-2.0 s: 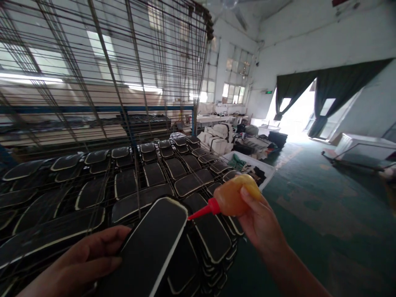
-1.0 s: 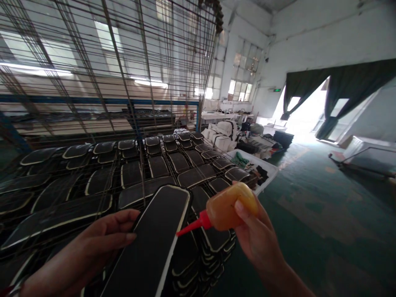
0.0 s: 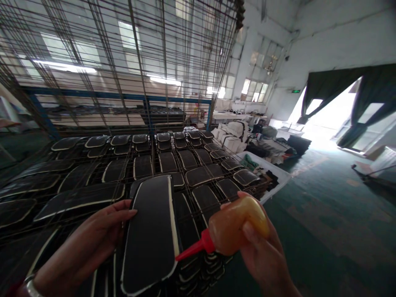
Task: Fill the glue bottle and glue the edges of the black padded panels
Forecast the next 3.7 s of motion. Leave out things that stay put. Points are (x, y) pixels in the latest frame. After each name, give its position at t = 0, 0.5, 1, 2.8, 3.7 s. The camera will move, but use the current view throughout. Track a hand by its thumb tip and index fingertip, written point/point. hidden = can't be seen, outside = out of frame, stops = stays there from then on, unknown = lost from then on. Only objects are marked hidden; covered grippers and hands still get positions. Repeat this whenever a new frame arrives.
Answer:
amber glue bottle with red nozzle: (231, 228) (261, 216) (254, 238) (217, 231) (252, 235)
black padded panel: (150, 231) (169, 214) (173, 211) hidden (210, 226)
left hand: (140, 217)/(142, 203) (149, 218)/(147, 210) (153, 215)/(151, 208) unknown
right hand: (246, 221)/(243, 196) (277, 215)/(277, 196) (272, 238)/(270, 209) (234, 222)/(220, 208) (261, 220)/(242, 205)

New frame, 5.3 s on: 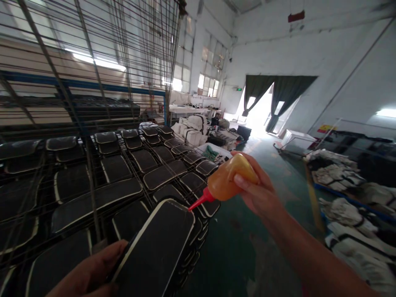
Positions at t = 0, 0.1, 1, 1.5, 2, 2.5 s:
amber glue bottle with red nozzle: (228, 180) (230, 181) (228, 197) (223, 217) (224, 247) (209, 220)
black padded panel: hidden hidden (157, 249) (150, 258) (147, 249) (151, 236)
right hand: (234, 176)/(236, 155) (236, 179)/(236, 157) (236, 190)/(235, 179) (232, 212)/(230, 189) (237, 250)/(232, 206) (220, 207)/(213, 197)

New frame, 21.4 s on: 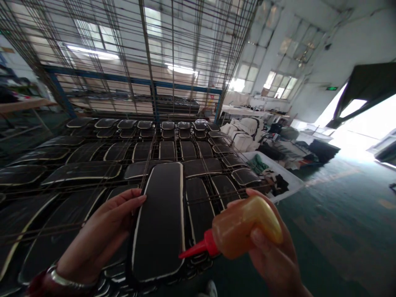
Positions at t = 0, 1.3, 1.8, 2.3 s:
amber glue bottle with red nozzle: (241, 228) (243, 223) (248, 214) (243, 230)
black padded panel: hidden (159, 194) (155, 197) (141, 191)
right hand: (254, 229)/(253, 194) (255, 227)/(263, 197) (257, 215)/(274, 192) (255, 226)/(246, 214)

